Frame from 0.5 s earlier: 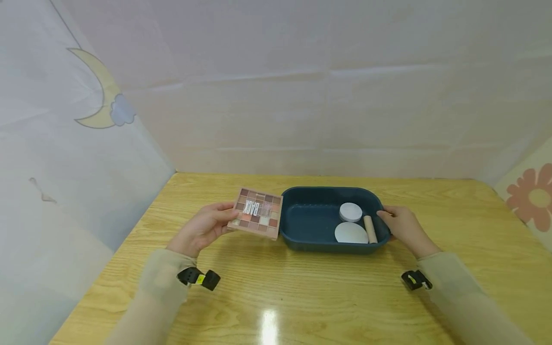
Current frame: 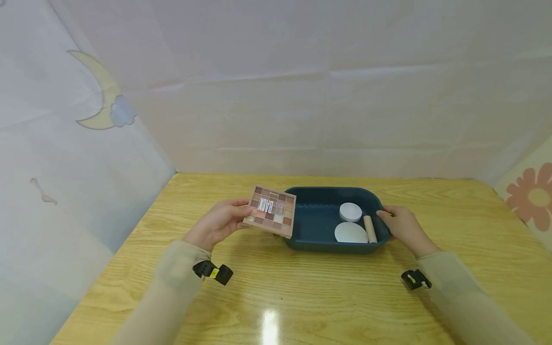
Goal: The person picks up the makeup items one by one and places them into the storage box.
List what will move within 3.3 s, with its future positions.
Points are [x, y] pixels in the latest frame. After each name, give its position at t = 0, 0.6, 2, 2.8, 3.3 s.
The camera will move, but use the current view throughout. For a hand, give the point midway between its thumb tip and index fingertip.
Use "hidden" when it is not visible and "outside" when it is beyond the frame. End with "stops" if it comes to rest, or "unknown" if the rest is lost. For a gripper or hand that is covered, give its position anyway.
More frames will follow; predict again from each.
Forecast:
square eyeshadow palette: [271, 211] [282, 209] [309, 212] [315, 215] [315, 219]
left hand: [256, 204] [271, 200] [305, 203] [312, 213] [310, 221]

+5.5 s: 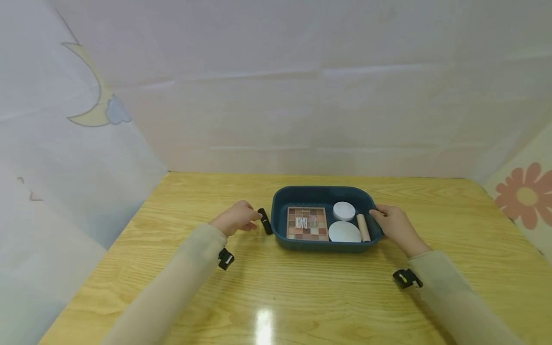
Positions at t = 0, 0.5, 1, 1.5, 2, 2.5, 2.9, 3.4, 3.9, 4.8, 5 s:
black lipstick tube: [265, 221] [265, 221] [265, 221] [265, 221] [259, 219] [256, 214] [254, 211] [256, 208] [266, 208] [278, 203] [279, 204]
left hand: [263, 215] [263, 214] [272, 220] [273, 218] [264, 216] [263, 214] [261, 210] [263, 206] [273, 206] [286, 200] [288, 203]

